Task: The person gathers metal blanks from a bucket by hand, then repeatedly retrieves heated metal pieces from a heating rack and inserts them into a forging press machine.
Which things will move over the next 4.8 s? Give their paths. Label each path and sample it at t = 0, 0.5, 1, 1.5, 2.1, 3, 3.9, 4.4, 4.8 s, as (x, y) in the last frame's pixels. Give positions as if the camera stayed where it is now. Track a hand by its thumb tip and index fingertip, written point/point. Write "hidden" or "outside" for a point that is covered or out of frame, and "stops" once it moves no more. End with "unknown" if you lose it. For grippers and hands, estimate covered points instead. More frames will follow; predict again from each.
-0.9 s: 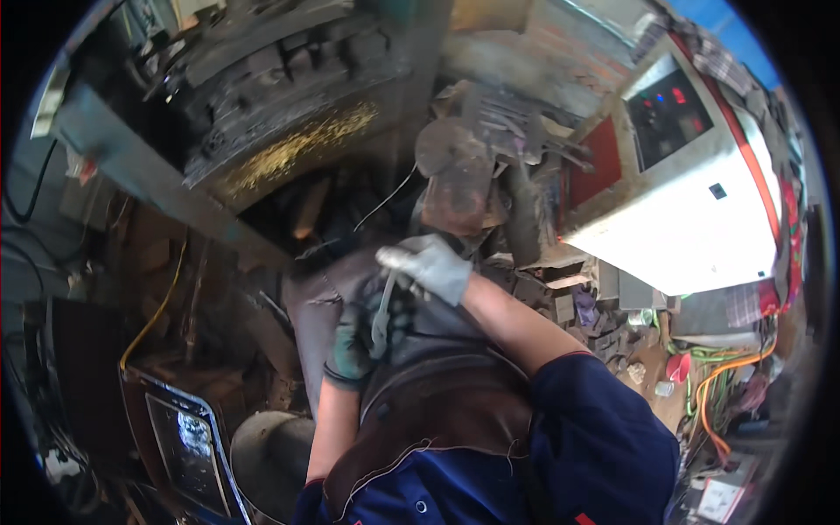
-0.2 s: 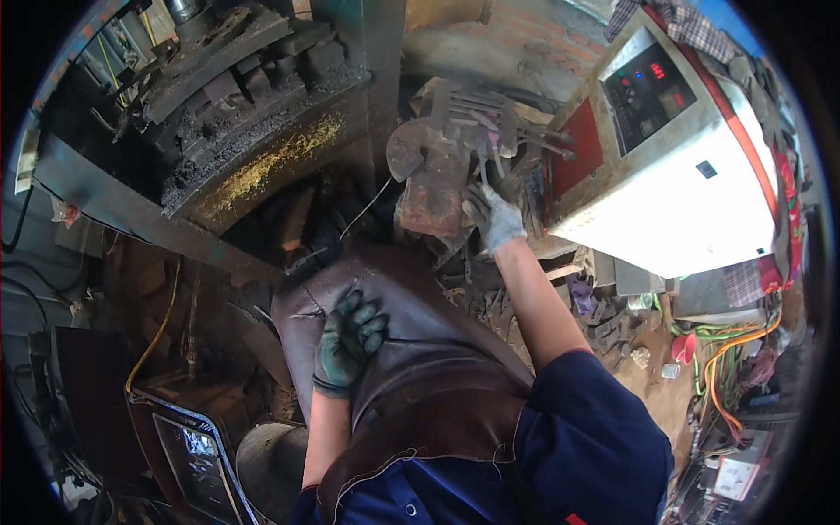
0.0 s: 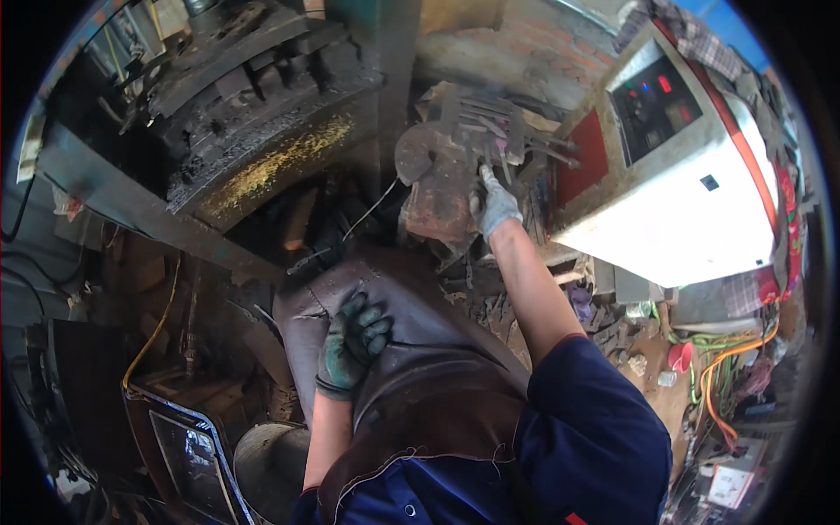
heated metal blade blank: (503, 148) (501, 149) (499, 149) (497, 149) (247, 88) hidden hidden hidden (236, 96)
left hand: (340, 312)/(365, 298) (345, 317)/(373, 295) (343, 328)/(362, 301) (343, 310)/(369, 296) (343, 314)/(372, 294) (341, 315)/(371, 296) (343, 311)/(365, 300) (338, 309)/(361, 297) (233, 110)/(263, 118)
right hand: (481, 167)/(474, 176) (253, 104)/(248, 119) (291, 275)/(283, 273) (507, 172)/(497, 177) (265, 98)/(259, 117) (327, 206)/(327, 221) (471, 164)/(458, 175) (460, 179)/(449, 187) (377, 245)/(369, 260)

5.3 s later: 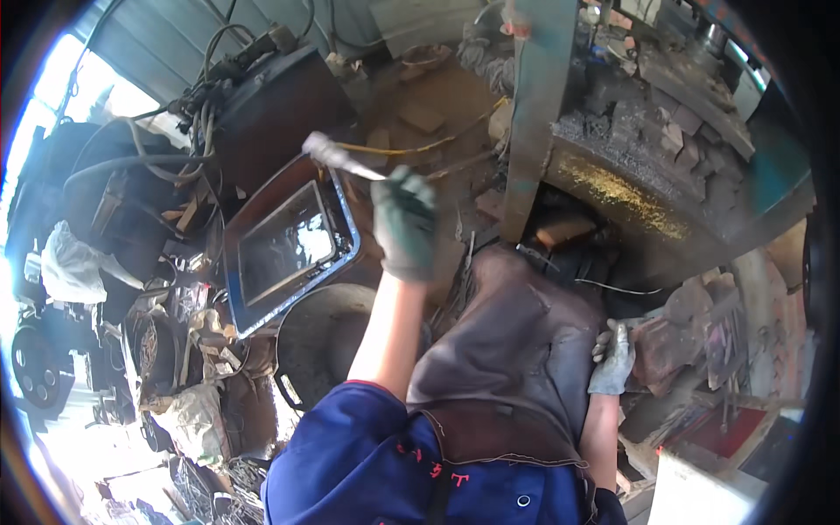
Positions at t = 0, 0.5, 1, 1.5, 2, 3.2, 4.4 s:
heated metal blade blank: (742, 368) (742, 368) (734, 374) (742, 280) (686, 142) hidden (693, 145)
heated metal blade blank: hidden (712, 340) (712, 340) hidden hidden (710, 363) (717, 296)
left hand: (395, 181)/(420, 183) (540, 299)/(546, 283) (546, 298)/(551, 281) (556, 304)/(560, 288) (554, 305)/(556, 287) (549, 300)/(552, 284) (674, 145)/(680, 168)
right hand: (627, 327)/(614, 324) (662, 358)/(659, 352) (698, 369)/(682, 359) (699, 324)/(684, 323) (684, 159)/(674, 159) (693, 387)/(677, 385) (705, 337)/(683, 346)

